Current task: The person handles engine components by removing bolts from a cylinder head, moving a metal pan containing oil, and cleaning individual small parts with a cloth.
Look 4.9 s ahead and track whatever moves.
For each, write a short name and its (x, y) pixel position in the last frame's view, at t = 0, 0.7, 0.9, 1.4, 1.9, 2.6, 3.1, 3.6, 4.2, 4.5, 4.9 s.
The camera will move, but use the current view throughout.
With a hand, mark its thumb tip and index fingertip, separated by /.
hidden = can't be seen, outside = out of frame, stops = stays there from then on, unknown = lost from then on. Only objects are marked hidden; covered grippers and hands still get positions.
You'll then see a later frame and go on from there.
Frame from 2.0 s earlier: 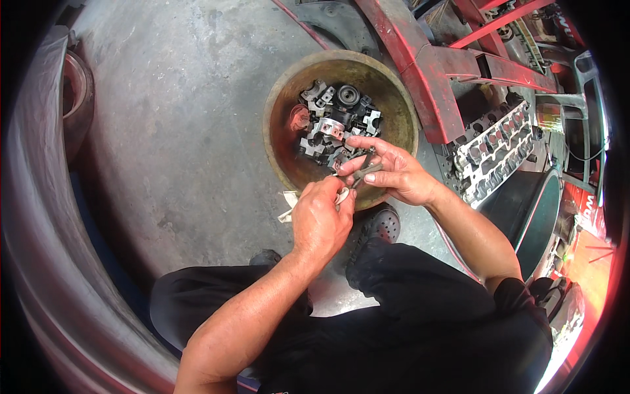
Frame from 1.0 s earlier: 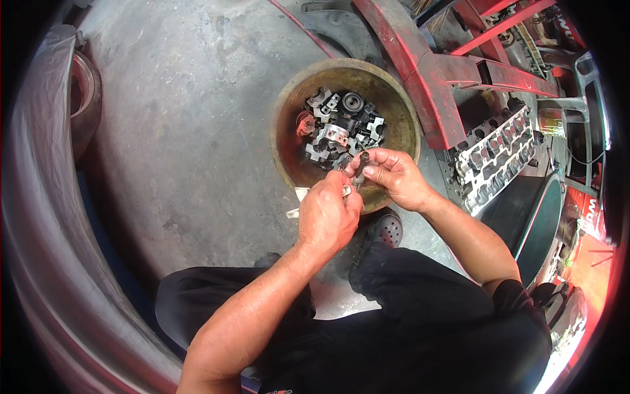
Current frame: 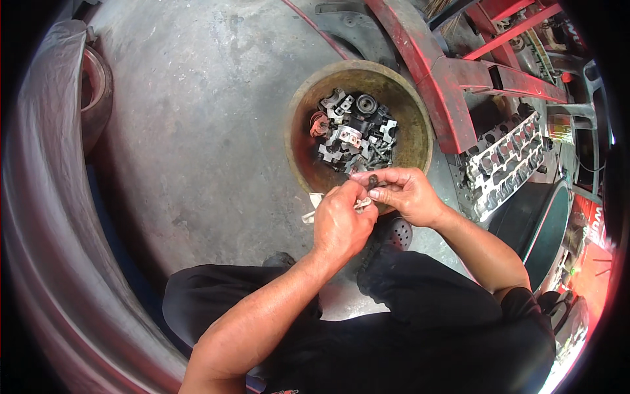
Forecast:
white cloth rag: (315, 204) (381, 212) (399, 199) (433, 221) (425, 215) (395, 170) (386, 180) (397, 227) (373, 235) (366, 238) (404, 214)
long dark bolt: (372, 183) (443, 196) (460, 193) (441, 184) (442, 190) (429, 182) (421, 184) (404, 185) (440, 185) (441, 184) (444, 181)
long dark bolt: hidden hidden hidden hidden hidden (411, 164) (402, 165) (390, 169) hidden hidden hidden
left hand: (365, 198)/(360, 201) (432, 212)/(427, 207) (448, 206)/(443, 205) (436, 195)/(432, 193) (435, 192)/(436, 190) (429, 197)/(429, 191) (425, 210)/(425, 204) (404, 195)/(403, 194) (419, 256)/(419, 247) (419, 255)/(417, 234) (405, 173)/(397, 174)
right hand: (372, 191)/(358, 179) (438, 206)/(434, 196) (455, 202)/(454, 191) (447, 191)/(437, 177) (444, 209)/(445, 180) (434, 205)/(438, 178) (429, 205)/(427, 185) (415, 206)/(410, 187) (442, 191)/(439, 169) (449, 182)/(436, 167) (454, 184)/(441, 168)

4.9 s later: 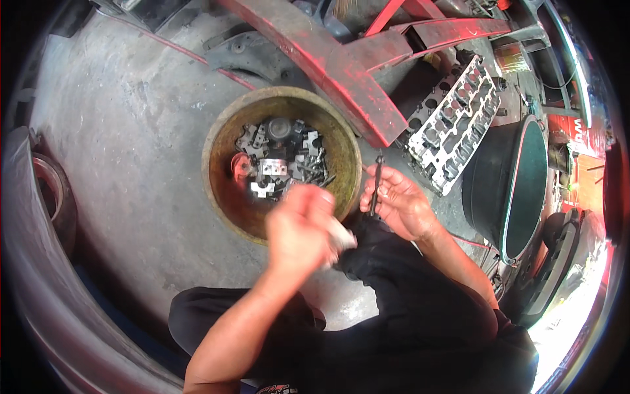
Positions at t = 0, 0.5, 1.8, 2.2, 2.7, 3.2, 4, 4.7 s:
white cloth rag: (340, 236) (367, 162) (324, 119) hidden hidden hidden hidden hidden
left hand: (327, 196)/(323, 197) (366, 162)/(361, 147) (327, 136)/(317, 116) unknown
right hand: (387, 187)/(370, 171) (377, 187)/(366, 192) (485, 183)/(482, 175) unknown

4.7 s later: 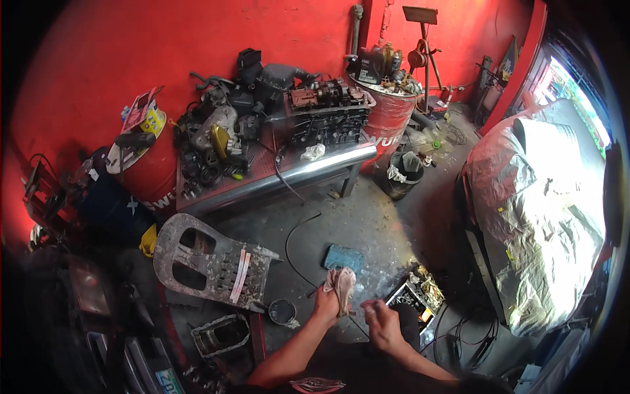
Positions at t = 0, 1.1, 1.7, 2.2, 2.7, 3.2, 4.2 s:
white cloth rag: (343, 288) (395, 167) (305, 160) hidden hidden hidden hidden
long dark bolt: hidden hidden (367, 126) (363, 105) hidden hidden hidden
long dark bolt: (315, 291) hidden hidden (341, 75) (347, 82) hidden hidden
left hand: (343, 277)/(349, 277) (399, 176)/(393, 166) (313, 159)/(306, 166) (337, 73)/(335, 71) (344, 80)/(342, 77) (345, 86)/(342, 85) (335, 94)/(334, 92)
right hand: (360, 314)/(359, 310) (409, 157)/(396, 159) (369, 125)/(366, 129) (366, 105)/(363, 104) (398, 133)/(397, 133) (415, 146)/(414, 147) (448, 158)/(437, 164)

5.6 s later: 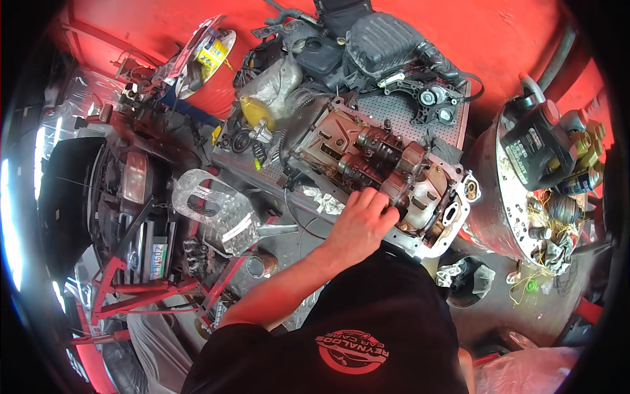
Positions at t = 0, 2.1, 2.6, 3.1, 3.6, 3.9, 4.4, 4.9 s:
left hand: (389, 221)/(384, 219) (382, 147)/(388, 137) (404, 128)/(409, 123) (398, 128)/(399, 123) (400, 129)/(402, 122) (400, 128)/(406, 120) (351, 104)/(352, 88) (320, 313)/(317, 314)
right hand: (433, 366)/(432, 360) (395, 221)/(403, 234) (396, 223)/(401, 227) (395, 235)/(403, 230) (395, 217)/(399, 226) (390, 219)/(396, 227) (397, 212)/(406, 224) (411, 107)/(411, 101)

